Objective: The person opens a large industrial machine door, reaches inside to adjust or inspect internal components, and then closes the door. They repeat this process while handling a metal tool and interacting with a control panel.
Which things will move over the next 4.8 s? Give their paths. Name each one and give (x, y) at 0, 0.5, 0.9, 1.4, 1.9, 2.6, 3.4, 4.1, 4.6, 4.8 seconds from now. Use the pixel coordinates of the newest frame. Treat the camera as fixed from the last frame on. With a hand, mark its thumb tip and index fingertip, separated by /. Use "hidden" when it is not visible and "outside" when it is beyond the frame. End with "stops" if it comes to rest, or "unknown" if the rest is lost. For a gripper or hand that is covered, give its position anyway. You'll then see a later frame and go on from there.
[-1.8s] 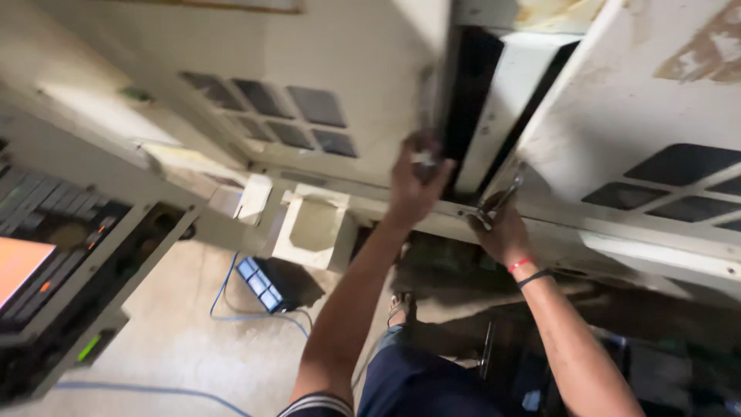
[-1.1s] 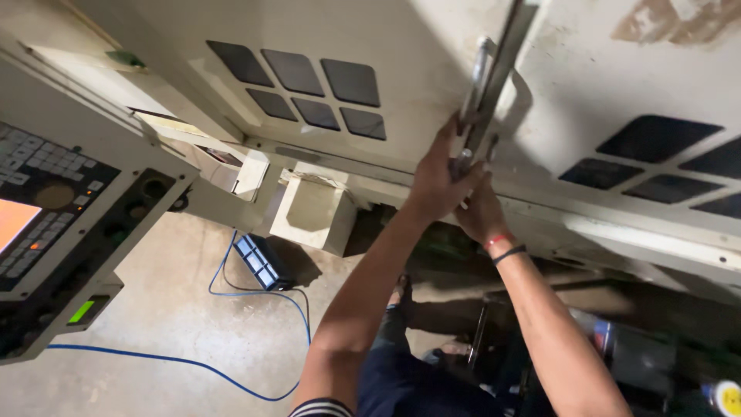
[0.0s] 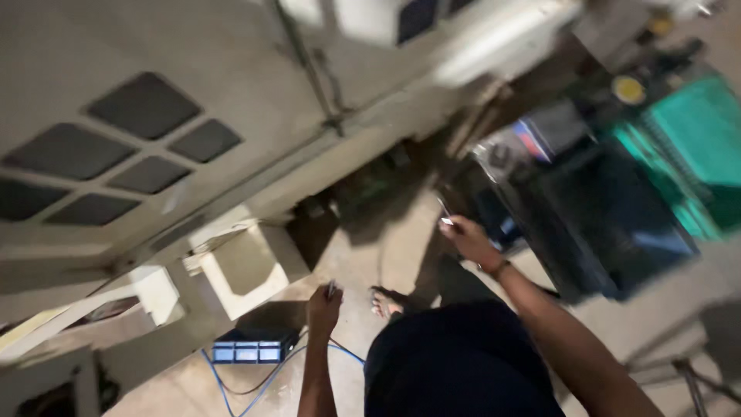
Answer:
shiny steel rod: (446, 217) (432, 234) (392, 265) (406, 274) (431, 264) (431, 284) (452, 245) (443, 267) (442, 267) (446, 242)
shiny steel rod: (331, 291) (421, 246) (378, 288) (389, 295) (398, 294) (411, 292) (398, 272) (429, 262) (428, 265) (406, 283)
U-shaped metal snap gauge: (500, 155) (500, 155) (486, 149) (484, 188) (446, 264) (429, 268) (438, 239) (428, 262) (419, 261) (430, 242)
left hand: (340, 286)/(336, 287) (438, 249)/(431, 248) (392, 277)/(395, 280) (405, 287)/(405, 290) (429, 279)/(419, 266) (438, 291)/(424, 297) (389, 263)/(394, 253) (419, 277)/(412, 270) (419, 277)/(408, 268) (424, 276)/(403, 281)
right hand: (443, 226)/(443, 224) (432, 226)/(428, 227) (481, 181)/(480, 146) (478, 185)/(480, 172) (440, 261)/(426, 250) (427, 252)/(419, 251) (440, 225)/(428, 220) (418, 244)/(412, 250) (416, 246)/(413, 255) (425, 231)/(422, 233)

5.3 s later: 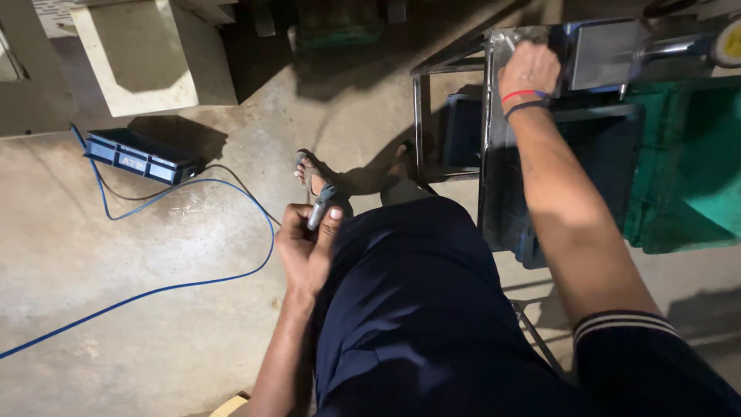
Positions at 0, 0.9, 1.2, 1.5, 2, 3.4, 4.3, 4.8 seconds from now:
shiny steel rod: (453, 146) (497, 99) (501, 100) (483, 102) (494, 139) (433, 165) (426, 182) (426, 177)
shiny steel rod: (320, 211) (331, 207) (328, 206) (332, 206) (378, 185) (380, 205) (382, 196) (395, 204)
U-shaped metal snap gauge: (452, 134) (533, 60) stops
dark metal snap gauge: (525, 102) (525, 102) (539, 77) (522, 73) (440, 154) (343, 224) (331, 233) (325, 237)
left hand: (335, 211)/(321, 222) (347, 204)/(333, 212) (342, 203)/(329, 211) (347, 204)/(332, 210) (373, 201)/(368, 188) (372, 222)/(361, 211) (390, 218)/(368, 205) (378, 223)/(366, 218)
right hand: (509, 66)/(519, 64) (502, 100)/(513, 94) (505, 103)/(513, 99) (493, 100)/(501, 87) (472, 138)/(469, 122) (412, 168)/(401, 161) (398, 189)/(388, 178) (401, 180)/(391, 177)

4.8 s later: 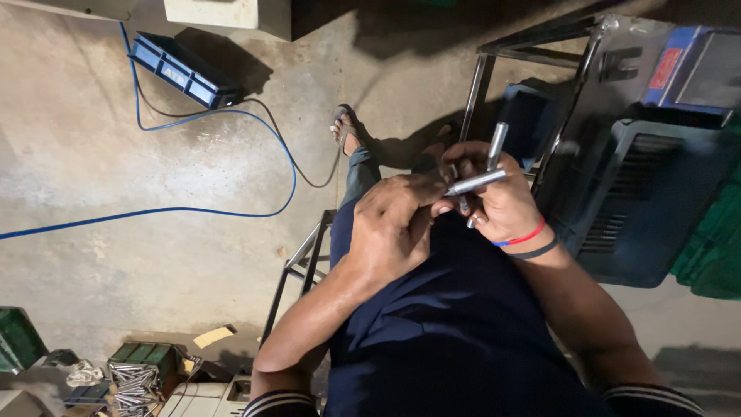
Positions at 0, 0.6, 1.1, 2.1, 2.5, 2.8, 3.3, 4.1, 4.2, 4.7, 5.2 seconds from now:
shiny steel rod: (489, 168) (491, 172) (493, 173) (502, 162) (531, 154) (510, 163) (484, 188) (461, 195) (461, 196) (469, 197) (449, 201)
shiny steel rod: (469, 184) (475, 196) (476, 198) (440, 227) (469, 188) (454, 180) (434, 189) (432, 199) (433, 197) (437, 205) (425, 201)
dark metal snap gauge: (459, 189) (466, 202) (467, 204) (471, 188) (503, 160) (476, 171) (464, 180) (456, 203) (455, 202) (461, 204) hidden
left hand: (442, 201)/(437, 192) (425, 220)/(437, 208) (426, 221)/(443, 206) (454, 213)/(444, 213) (484, 217)/(454, 201) (467, 208)/(448, 199) (467, 214)/(439, 205) (417, 214)/(423, 201) (417, 213)/(423, 201) (421, 214)/(423, 208) (448, 227)/(428, 202)
right hand: (463, 165)/(451, 160) (464, 167)/(451, 165) (467, 172)/(453, 167) (475, 165)/(461, 165) (499, 163)/(503, 144) (489, 160)/(489, 150) (491, 166)/(486, 150) (462, 164)/(448, 167) (461, 165)/(449, 168) (465, 166)/(451, 169) (446, 179)/(435, 181)

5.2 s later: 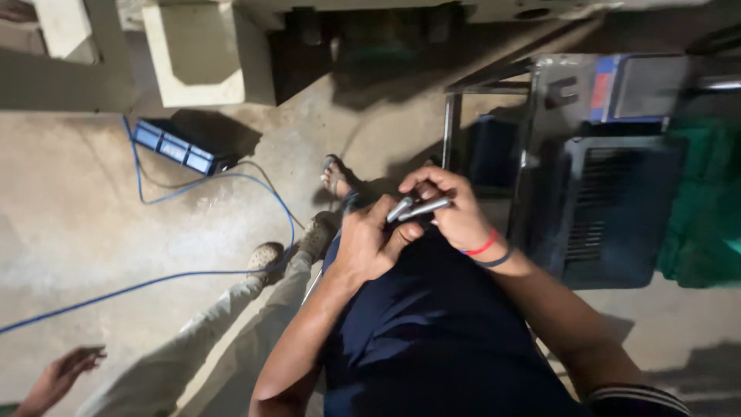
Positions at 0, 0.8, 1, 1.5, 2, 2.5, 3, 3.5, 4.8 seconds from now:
shiny steel rod: (424, 208) (418, 220) (421, 217) (371, 213) (359, 205) (355, 200) (394, 235) (418, 177) (686, 174)
shiny steel rod: (398, 210) (401, 231) (408, 230) (360, 218) (350, 210) (349, 204) (385, 241) (400, 187) (685, 167)
dark metal snap gauge: hidden hidden hidden (461, 134) (519, 107) (532, 110) (546, 114) stops
left hand: (422, 230)/(402, 210) (429, 240)/(411, 229) (428, 236)/(417, 219) (385, 204)/(376, 221) (375, 200)/(368, 213) (369, 205)/(364, 202) (400, 219)/(410, 227) (394, 214)/(400, 206) (379, 179)/(365, 161)
right hand: (418, 188)/(407, 191) (409, 199)/(399, 203) (411, 199)/(398, 201) (452, 154)/(447, 153) (513, 98)/(511, 96) (501, 103)/(497, 104) (405, 199)/(387, 201) (410, 185)/(401, 175) (686, 158)/(729, 162)

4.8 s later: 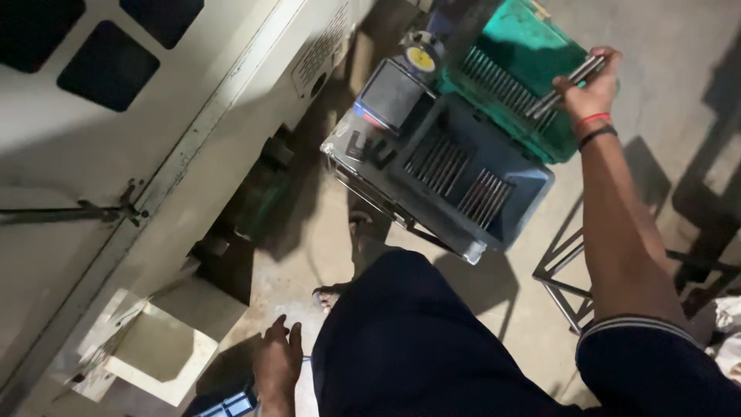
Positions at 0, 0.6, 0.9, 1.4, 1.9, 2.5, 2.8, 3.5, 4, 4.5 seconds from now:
left cream machine door: (41, 284) (41, 284) (41, 284) (41, 284) (41, 284) (41, 284) (41, 284) (41, 284) (41, 284) outside
right cream machine door: (104, 87) (104, 87) (104, 87) (104, 87) (104, 87) (104, 87) (104, 87) (104, 87) (104, 87) outside
shiny steel rod: (571, 89) (539, 140) (542, 140) (544, 143) hidden hidden hidden hidden hidden hidden
shiny steel rod: (564, 86) (534, 135) (537, 137) (539, 139) hidden hidden hidden hidden hidden hidden
dark unfinished steel rods: hidden hidden hidden hidden hidden hidden hidden hidden (270, 242) (177, 229)
left hand: (298, 323)/(283, 315) (301, 308)/(290, 301) (297, 299)/(284, 293) (295, 298)/(284, 291) (289, 300)/(276, 293) (284, 312)/(274, 306) (286, 316)/(278, 308) (288, 371)/(289, 365) (177, 334)/(160, 321) outside
right hand: (556, 79)/(592, 51) (536, 128)/(552, 130) (535, 145)/(549, 125) (544, 142)/(548, 126) (527, 147)/(534, 147) (465, 173)/(489, 160) (514, 158)/(536, 151) (464, 184)/(473, 168) (223, 240)/(200, 225) (151, 218)/(136, 217)

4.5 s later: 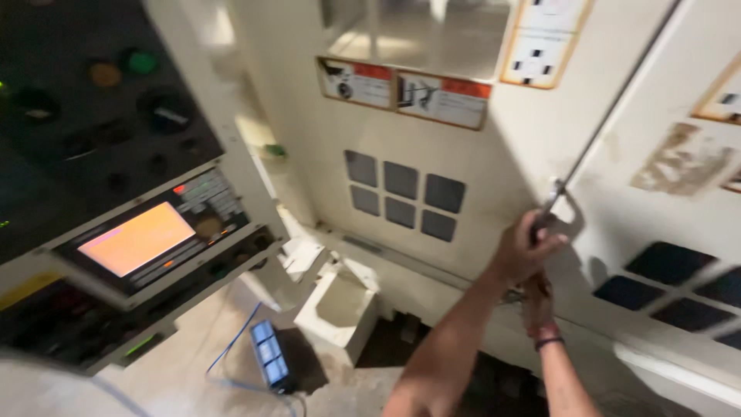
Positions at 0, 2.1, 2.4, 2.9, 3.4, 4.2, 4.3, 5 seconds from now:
left cream machine door: (423, 139) (445, 136) (419, 134) (400, 35) (394, 29) (414, 97) stops
right cream machine door: (660, 208) (671, 258) (729, 205) outside outside outside outside outside
dark unfinished steel rods: (521, 294) (558, 301) (534, 308) hidden hidden (528, 299) (529, 300) (526, 294)
left hand: (567, 236)/(551, 211) (604, 244)/(590, 214) (580, 240)/(570, 213) (561, 229)/(555, 207) (568, 220)/(561, 198) (579, 240)/(571, 217) (580, 239)/(573, 216) (578, 235)/(571, 209)
right hand: (525, 278)/(522, 269) (555, 288)/(550, 271) (547, 282)/(547, 268) (555, 225)/(542, 215) (539, 236)/(528, 224) (536, 278)/(532, 261) (537, 277)/(534, 258) (534, 272)/(535, 251)

